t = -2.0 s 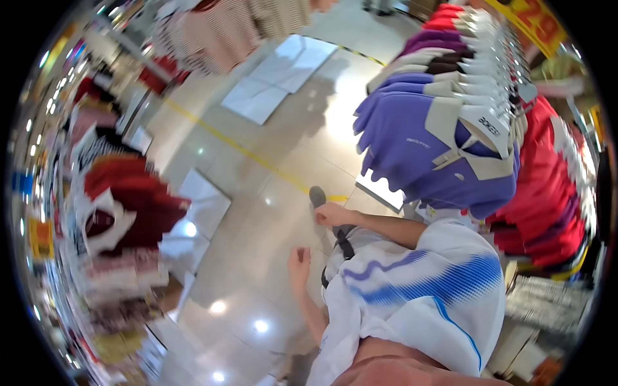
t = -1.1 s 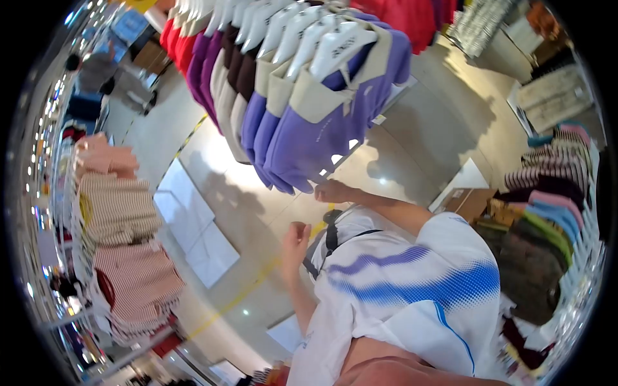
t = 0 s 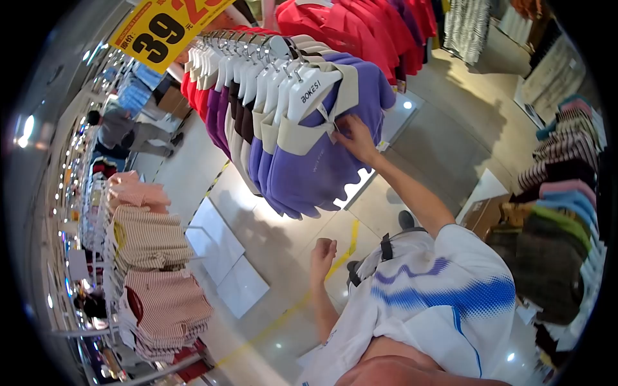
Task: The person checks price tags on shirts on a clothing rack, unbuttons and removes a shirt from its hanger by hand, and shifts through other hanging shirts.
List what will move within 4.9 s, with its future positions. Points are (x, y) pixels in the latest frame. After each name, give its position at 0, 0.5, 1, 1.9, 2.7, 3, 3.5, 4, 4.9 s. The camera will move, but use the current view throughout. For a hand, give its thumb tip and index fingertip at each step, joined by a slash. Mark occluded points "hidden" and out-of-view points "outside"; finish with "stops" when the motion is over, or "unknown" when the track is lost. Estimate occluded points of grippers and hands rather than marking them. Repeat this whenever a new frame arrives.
pale yellow price tags: (333, 127) (347, 132) (351, 137) (365, 139) (358, 135) (370, 141) (366, 101) (356, 124) (350, 121)
left hand: (336, 242)/(333, 245) (357, 218)/(354, 221) (364, 187)/(360, 185) (351, 152)/(341, 146) (349, 156)/(342, 151) (346, 148)/(336, 140) (349, 144)/(340, 137) (346, 141)/(327, 131) (329, 119)/(332, 123)
right hand: (334, 134)/(339, 122) (353, 137)/(349, 149) (366, 142)/(359, 151) (373, 139)/(376, 149) (369, 140)/(369, 159) (368, 129)/(363, 152) (364, 87)/(357, 114) (349, 120)/(353, 142) (363, 109)/(364, 120)

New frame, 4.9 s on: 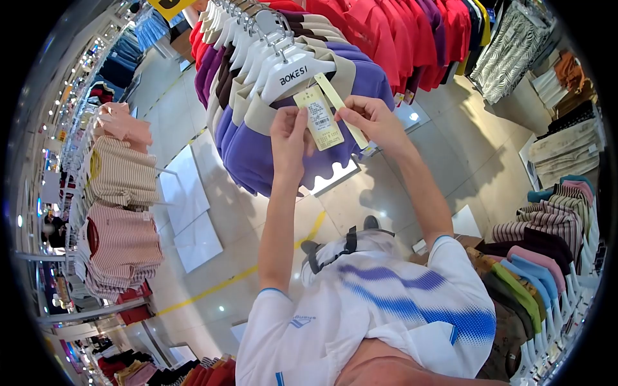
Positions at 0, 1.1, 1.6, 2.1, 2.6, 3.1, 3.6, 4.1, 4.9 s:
pale yellow price tags: (323, 117) (323, 130) (325, 125) (323, 122) (320, 122) (320, 118) (328, 123) (332, 131) (298, 94)
left hand: (303, 109)/(306, 113) (307, 121)/(310, 127) (309, 118)/(311, 122) (308, 116)/(310, 119) (306, 117)/(306, 120) (305, 113)/(306, 118) (317, 119)/(318, 121) (327, 128)/(323, 123) (317, 138)/(309, 132)
right hand: (340, 108)/(339, 120) (334, 129)/(334, 130) (335, 124)/(336, 129) (333, 121)/(335, 126) (330, 121)/(332, 125) (331, 119)/(332, 122) (326, 129)/(328, 123) (335, 119)/(336, 110) (316, 78)/(315, 75)

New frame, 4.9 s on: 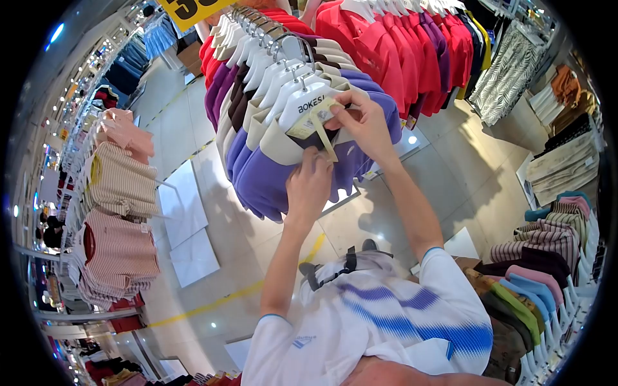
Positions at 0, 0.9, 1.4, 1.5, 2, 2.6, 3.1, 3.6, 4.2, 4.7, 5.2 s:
purple polo shirt with cream collar: (317, 154) (316, 159) (310, 160) (312, 160) (305, 166) stops
beige polo shirt with brown collar: (229, 140) (229, 140) (229, 140) (229, 140) (229, 140) (229, 140) (229, 140) (229, 140) (229, 140) (229, 142) (213, 141)
pale yellow price tags: (315, 123) (333, 149) (322, 120) (320, 120) hidden hidden hidden hidden hidden hidden hidden
left hand: (330, 167)/(322, 160) (318, 174)/(318, 163) (322, 179)/(319, 172) (324, 179)/(319, 172) (327, 207)/(318, 205) (254, 265)/(252, 263) (243, 252)/(242, 250) (224, 203)/(221, 197) (244, 176)/(241, 154) (237, 178)/(234, 175) (220, 165)/(223, 163)
right hand: (333, 108)/(332, 104) (337, 161)/(337, 154) (319, 121)/(314, 122) (322, 116)/(316, 117) (327, 134)/(332, 135) (245, 234)/(242, 229) (232, 227)/(230, 224) (209, 201)/(203, 199) (219, 190)/(216, 186) (223, 199)/(227, 192) (230, 188)/(238, 186)

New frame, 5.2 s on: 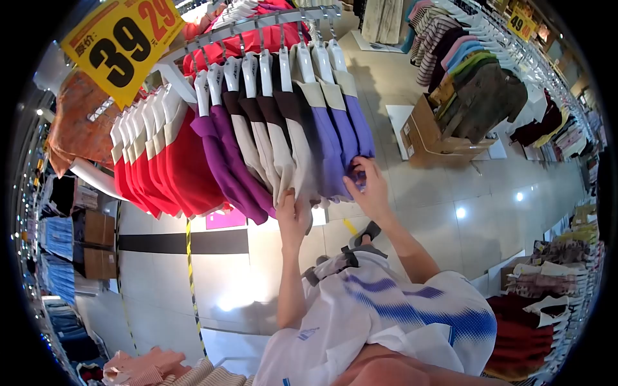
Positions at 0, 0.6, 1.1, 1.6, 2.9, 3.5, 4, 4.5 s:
purple polo shirt with cream collar: (357, 118) (357, 123) (358, 120) (370, 121) (346, 123) (360, 134) (368, 133) (360, 134)
purple polo shirt with cream collar: (343, 130) (343, 130) (343, 134) (354, 137) (330, 136) (328, 150) (329, 156) (333, 155)
purple polo shirt with cream collar: (325, 140) (325, 140) (325, 149) (328, 151) (313, 132) (304, 135) stops
beige polo shirt with brown collar: (301, 150) (298, 154) (292, 166) (284, 165) (299, 143) stops
left hand: (301, 198)/(299, 194) (309, 202)/(308, 199) (281, 207)/(281, 206) (246, 202)/(247, 204) (319, 175)/(314, 177) (305, 174)/(298, 181) (303, 177)/(296, 182) (311, 177)/(303, 183)
right hand: (347, 178)/(355, 159) (338, 177)/(347, 176) (356, 172)/(360, 177) (380, 161)/(381, 158) (343, 194)/(347, 179) (383, 153)/(387, 150) (397, 151)/(400, 148) (383, 159)/(389, 158)

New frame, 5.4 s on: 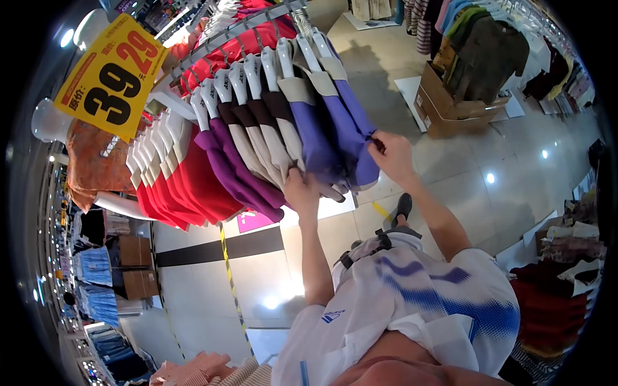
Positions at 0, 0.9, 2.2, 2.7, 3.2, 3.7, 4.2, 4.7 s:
purple polo shirt with cream collar: (352, 104) (356, 102) hidden (361, 104) (356, 106) (350, 109) (339, 108) (316, 30)
purple polo shirt with cream collar: (343, 125) (348, 124) hidden (346, 115) (343, 117) (334, 122) (318, 132) (296, 41)
purple polo shirt with cream collar: (314, 137) (314, 141) hidden (334, 129) (331, 132) (320, 133) (305, 140) (284, 46)
beige polo shirt with brown collar: (290, 140) (290, 140) (298, 161) (304, 158) (306, 147) (318, 134) (311, 128) (314, 131)
left hand: (307, 171)/(300, 176) (312, 174)/(306, 183) (289, 187)/(290, 192) (297, 186)/(298, 191) (310, 177)/(298, 171) (321, 116)/(304, 124) (294, 109)/(275, 102) (295, 105)/(283, 108)

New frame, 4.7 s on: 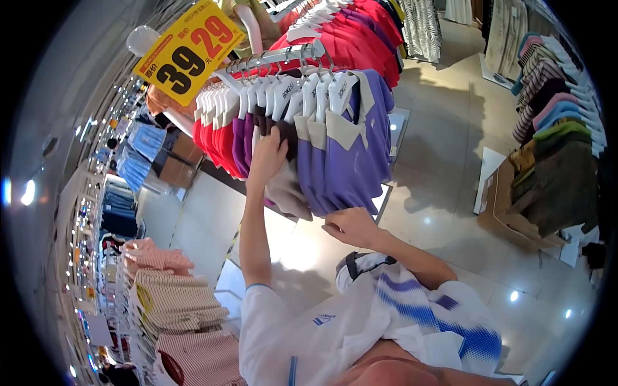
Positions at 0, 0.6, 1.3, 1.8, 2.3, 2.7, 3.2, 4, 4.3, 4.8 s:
beige polo shirt with brown collar: (284, 169) (266, 267) (339, 270) (400, 142) (391, 139) (388, 134) (377, 139) stops
red price tags: hidden (407, 124) (407, 124) (407, 124) (407, 124) (407, 124) (403, 137) (407, 130) (410, 128) (413, 126)
left hand: (287, 141)/(278, 139) (212, 294)/(195, 276) (281, 288)/(273, 261) (344, 138)/(326, 125) (347, 152)/(327, 142) (350, 167)/(332, 162) (392, 160)/(387, 158) (407, 146)/(394, 149) (404, 146)/(393, 148) (381, 151)/(399, 140)
right hand: (327, 227)/(333, 226) (324, 247)/(323, 241) (394, 209)/(391, 187) (408, 75)/(406, 63) (391, 81)/(386, 71) (398, 97)/(397, 78) (384, 143)/(383, 143) (403, 129)/(395, 127) (403, 134)/(400, 139) (404, 128)/(411, 134)

